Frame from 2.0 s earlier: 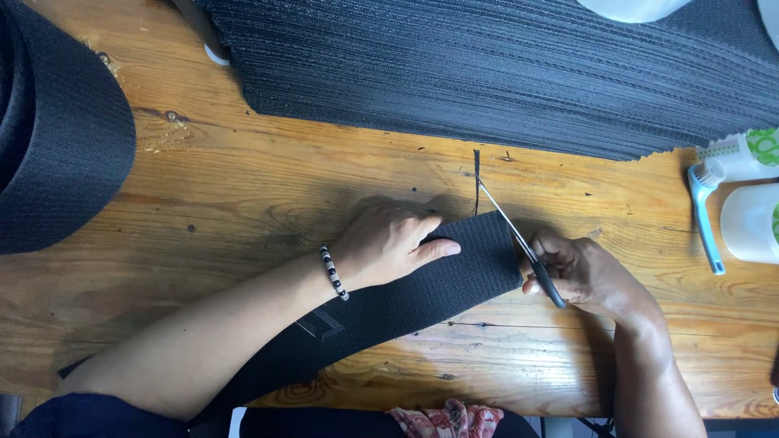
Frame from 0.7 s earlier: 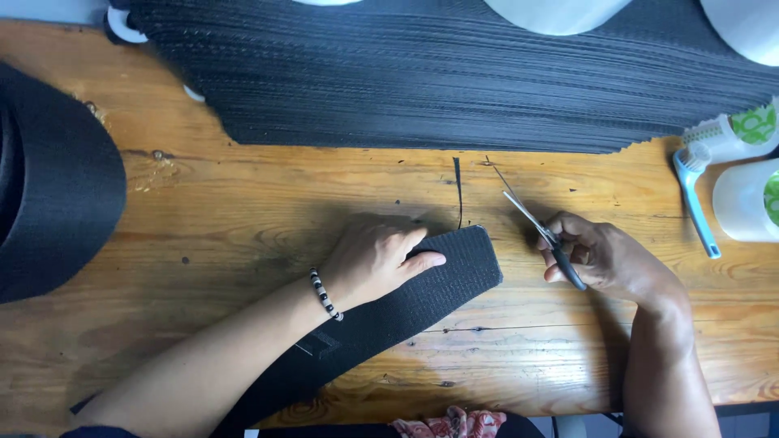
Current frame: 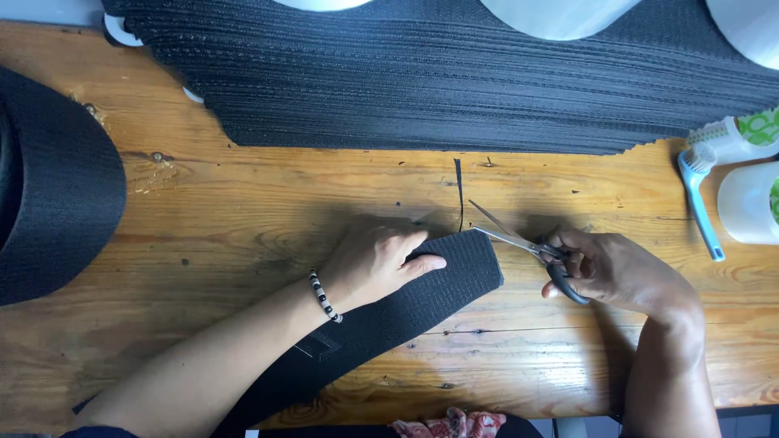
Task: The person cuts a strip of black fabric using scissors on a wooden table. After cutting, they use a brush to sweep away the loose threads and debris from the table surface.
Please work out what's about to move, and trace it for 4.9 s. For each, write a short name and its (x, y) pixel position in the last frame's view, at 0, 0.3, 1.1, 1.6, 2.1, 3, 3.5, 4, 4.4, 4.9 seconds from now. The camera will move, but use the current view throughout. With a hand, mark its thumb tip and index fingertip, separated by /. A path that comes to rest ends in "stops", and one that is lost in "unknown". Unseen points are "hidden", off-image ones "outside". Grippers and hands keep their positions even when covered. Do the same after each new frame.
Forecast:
black-handled scissors: (532, 248) (527, 250) (522, 247) (512, 253) (515, 247) (519, 249) (516, 246) stops
left hand: (443, 263)/(408, 256) (442, 262)/(409, 255) (446, 264)/(407, 256) (447, 257)/(402, 262) (445, 256)/(399, 261) (443, 256)/(417, 227) (444, 259)/(410, 248) stops
right hand: (554, 287)/(554, 271) (543, 291)/(545, 276) (526, 280)/(526, 277) (513, 301)/(520, 279) (515, 290)/(522, 275) (517, 292)/(527, 275) (515, 287)/(524, 272) (513, 286)/(522, 271) stops

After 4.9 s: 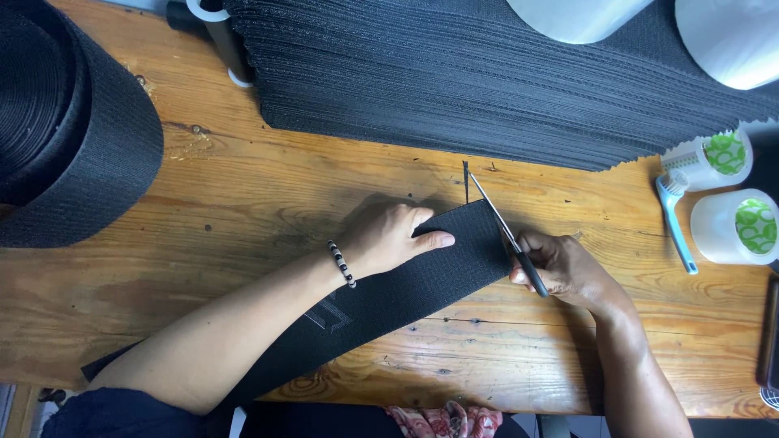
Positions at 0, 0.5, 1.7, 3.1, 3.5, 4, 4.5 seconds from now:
black-handled scissors: (512, 240) (513, 240) (516, 242) (513, 237) (533, 235) (532, 240) (524, 242)
right hand: (504, 278)/(520, 271) (505, 275)/(520, 270) (515, 280)/(530, 270) (514, 274)/(529, 267) (537, 271)/(546, 267) (543, 277)/(547, 268) (534, 282)/(543, 270)

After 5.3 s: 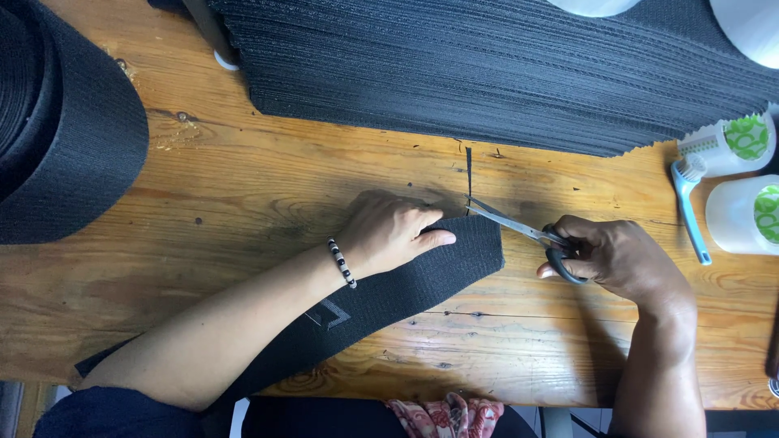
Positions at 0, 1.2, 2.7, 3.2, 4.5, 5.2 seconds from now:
black fabric strip: (365, 303) (364, 303) (365, 301) (367, 301) (343, 290) (336, 280)
black-handled scissors: (534, 234) (530, 232) (541, 204) (550, 188) (545, 214) (520, 218)
left hand: (453, 239)/(427, 229) (452, 238)/(423, 232) (454, 234)/(415, 232) (459, 226)/(421, 231) (409, 184)/(373, 200) (398, 180)/(369, 185)
right hand: (543, 276)/(557, 257) (537, 275)/(556, 258) (536, 243)/(549, 233) (533, 225)/(545, 217) (509, 236)/(525, 218) (496, 253)/(508, 224)

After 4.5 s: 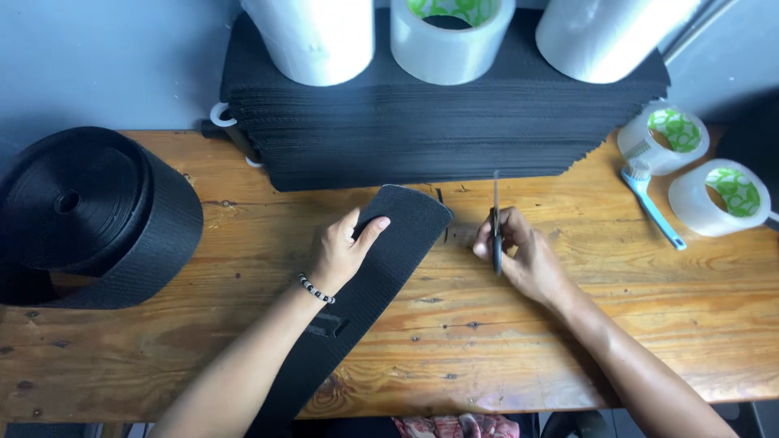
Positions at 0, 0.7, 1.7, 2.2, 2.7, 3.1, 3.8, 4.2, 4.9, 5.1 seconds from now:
black fabric strip: (344, 310) (335, 298) stops
black-handled scissors: (497, 224) (485, 234) (467, 245) (466, 244) (467, 242) (468, 243) (467, 243) (470, 239) (466, 245) (466, 245)
left hand: (382, 219)/(360, 237) (371, 215)/(353, 225) stops
right hand: (472, 247)/(483, 231) (470, 266)/(478, 241) (460, 282)/(469, 275) (461, 281)/(470, 273) (460, 279)/(469, 273) (464, 275)/(474, 274) (459, 277)/(471, 277) (460, 272)/(474, 277) (459, 278)/(468, 278) (461, 278)/(468, 279)

